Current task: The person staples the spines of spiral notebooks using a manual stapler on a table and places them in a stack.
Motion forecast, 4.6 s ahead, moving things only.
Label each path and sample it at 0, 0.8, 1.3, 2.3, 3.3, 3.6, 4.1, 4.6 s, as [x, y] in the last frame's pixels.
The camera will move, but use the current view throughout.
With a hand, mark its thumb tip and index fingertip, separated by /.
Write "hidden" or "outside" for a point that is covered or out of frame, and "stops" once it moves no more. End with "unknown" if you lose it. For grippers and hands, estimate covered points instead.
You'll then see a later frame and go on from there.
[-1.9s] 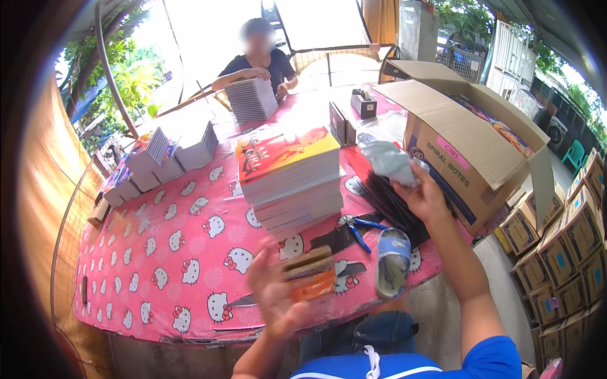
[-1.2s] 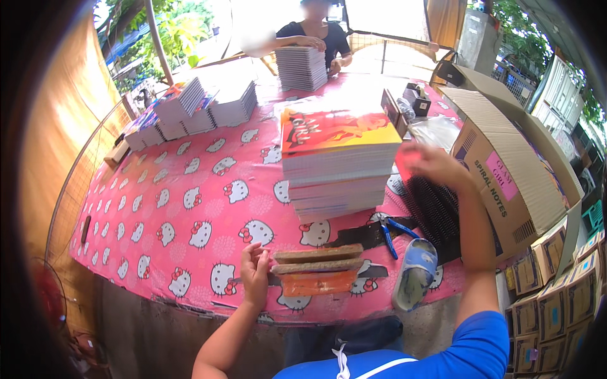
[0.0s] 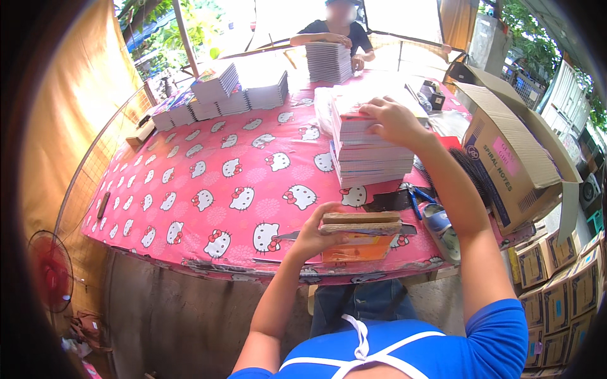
blue slipper: [440, 231] [440, 231] [440, 231] [440, 231] [440, 231] [443, 224] [444, 190] [442, 189]
Glam Girl notebook: [372, 106] [377, 206] [360, 220] [362, 218] [361, 223] [363, 224] [361, 228] [367, 224]
black spiral coil: hidden hidden hidden [432, 212] [417, 232] [424, 232] [427, 235] [424, 225]
left hand: [347, 238]/[340, 205] [344, 197]/[336, 173] [312, 208]/[300, 193] [400, 219]/[400, 211] [398, 232]/[396, 225] [397, 237]/[393, 224] [399, 237]/[394, 226] [373, 229]/[362, 206]
right hand: [370, 122]/[363, 108] [404, 226]/[404, 217] [419, 223]/[418, 207] [434, 212]/[429, 200] [414, 233]/[418, 228] [425, 246]/[446, 242] [442, 200]/[435, 196] [427, 209]/[421, 200]

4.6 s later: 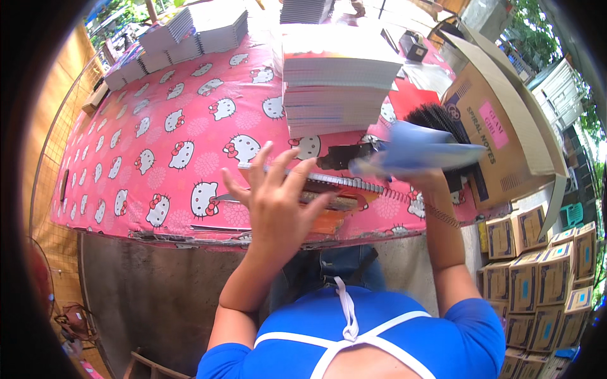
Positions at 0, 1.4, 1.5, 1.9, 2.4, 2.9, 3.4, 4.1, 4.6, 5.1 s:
blue slipper: [419, 152] [320, 151] [323, 154] stops
blue-handled pliers: [389, 152] [389, 152] [389, 152] [392, 162] [343, 241] [394, 196] stops
Glam Girl notebook: [313, 186] [328, 185] [328, 185] [257, 161] [282, 176] [211, 181] [203, 183] stops
Glam Girl notebook: [340, 43] [340, 43] [340, 43] [340, 43] [340, 43] [340, 43] [327, 46] [317, 179] [326, 175] [313, 181]
black spiral coil: [389, 192] [325, 175] [330, 178] [311, 161] [326, 179] [181, 179] hidden hidden hidden hidden
left hand: [324, 191]/[308, 162] [270, 177]/[261, 159] [273, 172]/[266, 158] [308, 244]/[310, 230] [312, 227]/[314, 220] [178, 198]/[172, 209] [226, 134]/[238, 124] [283, 178]/[249, 133] [334, 181]/[283, 128] [366, 193]/[365, 178]
right hand: [395, 171]/[388, 158] [348, 167]/[340, 149] [349, 165]/[349, 142] [388, 171]/[392, 155] [350, 253]/[342, 235] [393, 202]/[403, 185] [331, 70]/[319, 54] [356, 214]/[361, 198] [391, 126]/[398, 118] [384, 142]/[383, 136]

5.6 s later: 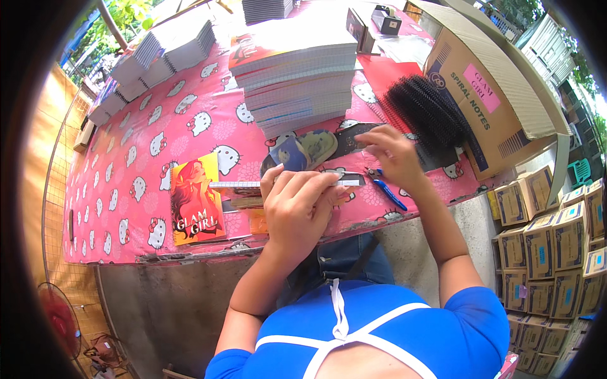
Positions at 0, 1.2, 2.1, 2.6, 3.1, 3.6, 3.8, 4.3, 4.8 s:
black spiral coil: [370, 147] [371, 181] [373, 178] [374, 180] [371, 180] [357, 182] [360, 182] [364, 181] [355, 184]
left hand: [339, 188]/[332, 178] [337, 192]/[330, 181] [344, 192]/[343, 178] [344, 193]/[345, 178] [343, 196]/[339, 181] [329, 192]/[322, 183] [332, 190]/[323, 181] [337, 191]/[340, 178] [323, 192]/[316, 183]
right hand: [368, 152]/[357, 139] [357, 190]/[357, 170] [361, 185]/[362, 171] [358, 189]/[358, 174] [363, 190]/[361, 179] [349, 187]/[348, 174] [345, 191]/[347, 175] [348, 187]/[353, 175] [343, 190]/[346, 175]

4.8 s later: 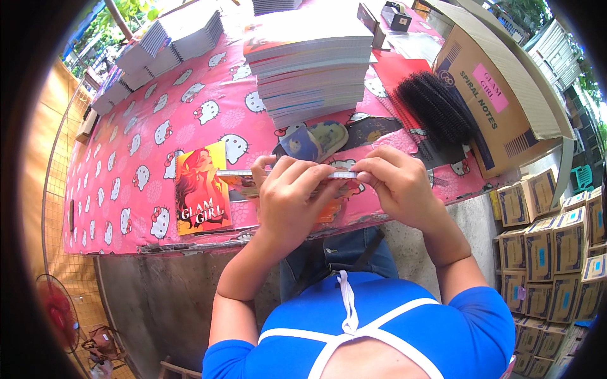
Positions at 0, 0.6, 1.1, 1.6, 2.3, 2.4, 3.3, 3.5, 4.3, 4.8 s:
blue slipper: [314, 141] [307, 145] [405, 124] [395, 131] [339, 119] [318, 128] [299, 147] stops
blue-handled pliers: hidden [396, 182] [396, 182] [396, 182] [396, 182] [396, 182] [396, 182] [398, 175] [336, 236] [397, 178]
Glam Girl notebook: [288, 177] [283, 184] [277, 185] [272, 188] [287, 186] [289, 186] [294, 179] [288, 183] [241, 193] [134, 172]
black spiral coil: [370, 175] [354, 182] [346, 183] [295, 197] [254, 199] [252, 200] [249, 196] [233, 206] [252, 212] [105, 180]
left hand: [336, 182]/[330, 173] [341, 192]/[331, 171] [337, 186]/[321, 169] [304, 180]/[281, 170] [283, 171]/[254, 156] [281, 171]/[252, 155] [255, 167]/[251, 156] [252, 162]/[247, 155] [296, 214]/[294, 218] [83, 188]/[76, 191]
right hand: [357, 180]/[361, 166] [331, 149]/[326, 132] [383, 148]/[360, 124] [352, 146]/[343, 139] [317, 150]/[308, 131] [319, 147]/[311, 129] [354, 156]/[351, 128] [385, 175]/[391, 149] [346, 243]/[332, 226] [397, 186]/[401, 164]

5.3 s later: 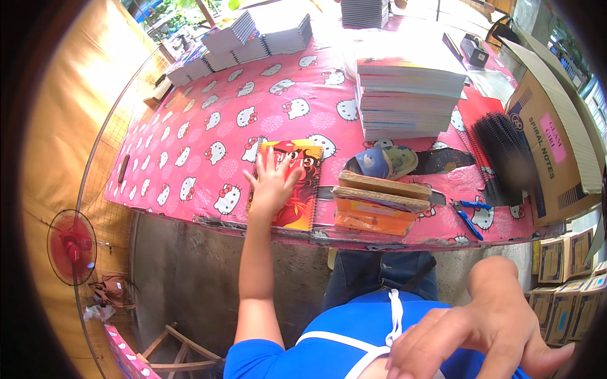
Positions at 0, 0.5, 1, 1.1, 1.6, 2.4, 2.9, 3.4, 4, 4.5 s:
Glam Girl notebook: [287, 183] [283, 181] [282, 181] [265, 169] stops
Glam Girl notebook: [410, 51] [410, 51] [410, 51] [410, 51] [410, 51] [406, 57] [414, 170] [385, 190] stops
black spiral coil: hidden hidden hidden hidden hidden hidden hidden hidden [463, 136] [460, 195]
left hand: [300, 169]/[285, 154] [297, 170]/[280, 154] [320, 190]/[300, 159] [326, 203]/[309, 171] [302, 195]/[297, 172] [296, 159]/[273, 137] [368, 173]/[366, 141] [353, 194]/[317, 156] [428, 197]/[432, 159] [436, 202]/[435, 188]
right hand: [543, 360]/outside [539, 353]/outside [532, 360]/outside [532, 360]/outside [522, 363]/outside [391, 67]/[380, 56] [452, 193]/[458, 176] [417, 230]/[444, 189] [465, 147]/[461, 135] [457, 199]/[456, 183]

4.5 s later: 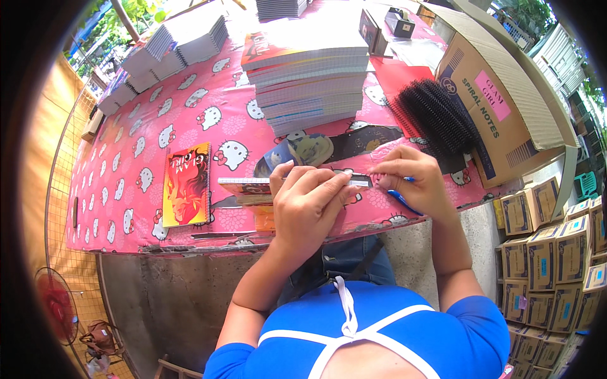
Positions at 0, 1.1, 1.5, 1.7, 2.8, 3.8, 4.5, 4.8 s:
blue slipper: [298, 153] [287, 154] [377, 157] [371, 150] [332, 105] [305, 158] stops
blue-handled pliers: [402, 197] [402, 197] [402, 197] [402, 197] hidden [398, 191] [340, 220] [394, 180]
Glam Girl notebook: [289, 187] [289, 191] [288, 185] [285, 184] [294, 184] [253, 188] [251, 176] [191, 179]
black spiral coil: [381, 177] [376, 190] [367, 188] [362, 184] [300, 170] [299, 188] [264, 171] [168, 185]
left hand: [351, 190]/[346, 176] [344, 195]/[331, 180] [345, 190]/[327, 182] [336, 190]/[319, 172] [258, 179]/[233, 162] [294, 231]/[288, 220] [234, 203]/[223, 212] [161, 206]/[160, 213]
right hand: [379, 181]/[374, 165] [321, 164]/[309, 146] [387, 157]/[373, 142] [371, 152]/[371, 139] [304, 152]/[290, 129] [398, 203]/[403, 184] [362, 216]/[350, 202] [398, 183]/[406, 167]

